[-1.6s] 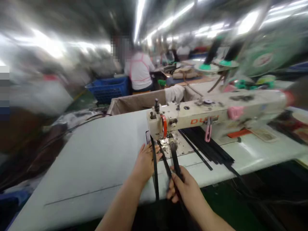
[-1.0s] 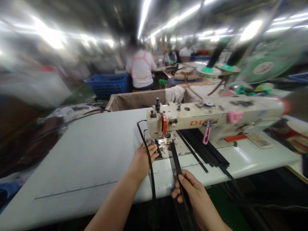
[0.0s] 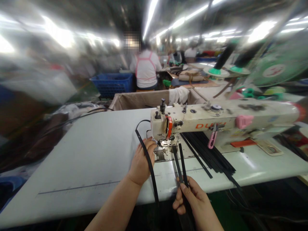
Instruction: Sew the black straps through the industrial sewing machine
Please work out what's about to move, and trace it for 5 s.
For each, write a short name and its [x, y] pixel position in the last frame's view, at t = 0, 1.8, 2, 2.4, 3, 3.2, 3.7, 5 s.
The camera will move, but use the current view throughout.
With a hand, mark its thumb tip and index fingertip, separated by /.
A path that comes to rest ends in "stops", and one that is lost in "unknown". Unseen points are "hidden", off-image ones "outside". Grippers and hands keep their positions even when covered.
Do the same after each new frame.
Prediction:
long chain of black straps: [151, 166] [150, 164] [142, 168] [155, 170] [155, 168] [155, 167] [156, 167] hidden
small bunch of black straps: [183, 180] [173, 175] [174, 176] [180, 175] [180, 176] [177, 175] [174, 174] [165, 167]
left hand: [153, 151]/[159, 147] [156, 130]/[158, 127] [155, 135]/[156, 133] [158, 154]/[162, 148] [159, 155]/[163, 150] stops
right hand: [179, 180]/[177, 180] [166, 173]/[169, 170] [166, 174]/[168, 171] [179, 172]/[175, 181] [181, 177]/[178, 176] [178, 177]/[175, 175] [176, 177]/[172, 174] [168, 171]/[164, 163]

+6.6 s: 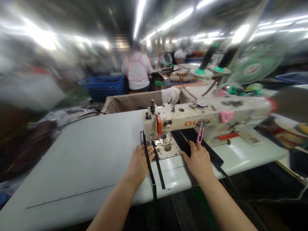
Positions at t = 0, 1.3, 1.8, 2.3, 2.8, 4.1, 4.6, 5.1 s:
thick bunch of black straps: hidden [185, 149] [190, 163] [178, 174] [176, 175] [174, 171] [178, 176] [179, 177]
right hand: [184, 150]/[191, 141] [189, 156]/[190, 152] [181, 162]/[184, 165] [173, 187]/[175, 187] [169, 189]/[171, 189] [167, 184]/[169, 186] [176, 183]/[172, 186] [175, 189]/[176, 192]

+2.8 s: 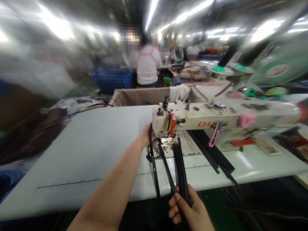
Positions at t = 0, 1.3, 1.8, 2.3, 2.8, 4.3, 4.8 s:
thick bunch of black straps: [182, 176] [180, 172] [184, 177] [186, 179] [183, 178] [176, 175] [175, 173]
left hand: [159, 133]/[158, 129] [157, 128]/[155, 127] [158, 150]/[161, 147] stops
right hand: [174, 190]/[175, 190] [173, 185]/[173, 186] [183, 186]/[177, 187] [181, 191]/[181, 193] [179, 190]/[178, 194] [169, 181]/[171, 180] [168, 177]/[172, 181]

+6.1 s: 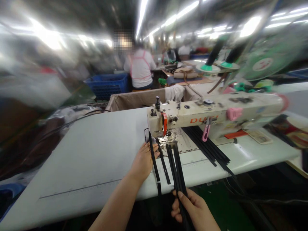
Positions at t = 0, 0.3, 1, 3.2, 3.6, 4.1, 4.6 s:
long chain of black straps: [155, 167] [156, 166] [153, 162] [152, 160] [152, 162] [154, 163] [155, 163]
thick bunch of black straps: [178, 178] [179, 178] [179, 174] [175, 170] [178, 171] [179, 177] [183, 177]
left hand: [157, 152]/[160, 147] [157, 152]/[160, 146] [158, 152]/[160, 146] [154, 128]/[154, 127] [155, 146]/[158, 144] [157, 151]/[159, 145] [157, 151]/[161, 146]
right hand: [177, 189]/[174, 193] [178, 189]/[176, 193] [178, 187]/[177, 191] [168, 174]/[171, 177] [173, 176]/[171, 180] [182, 186]/[175, 192] [178, 191]/[178, 191]

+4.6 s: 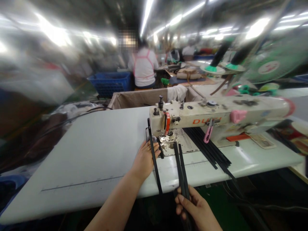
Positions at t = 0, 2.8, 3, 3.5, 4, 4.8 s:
thick bunch of black straps: [182, 178] [175, 172] [177, 174] [179, 177] [180, 181] [175, 178]
left hand: [158, 150]/[161, 146] [156, 129]/[158, 127] [155, 142]/[159, 142] [157, 149]/[160, 146] stops
right hand: [178, 191]/[178, 191] [170, 175]/[171, 175] [172, 175]/[170, 177] [180, 181]/[175, 185] [179, 184]/[176, 186] [174, 182]/[172, 180]

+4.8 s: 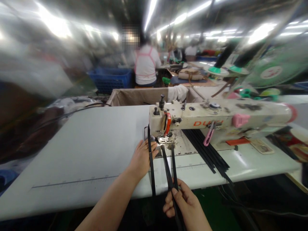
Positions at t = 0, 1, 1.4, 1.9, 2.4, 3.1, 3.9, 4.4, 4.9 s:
thick bunch of black straps: [172, 180] [168, 173] [167, 173] [168, 173] [172, 176] [170, 176] [167, 174] [164, 171] [162, 166]
right hand: [171, 185]/[168, 181] [165, 175]/[167, 171] [164, 172]/[166, 170] [165, 172]/[166, 170] [168, 180]/[165, 181] [171, 182]/[166, 183] [170, 182]/[166, 169] [168, 180]/[165, 167] [166, 173]/[163, 163]

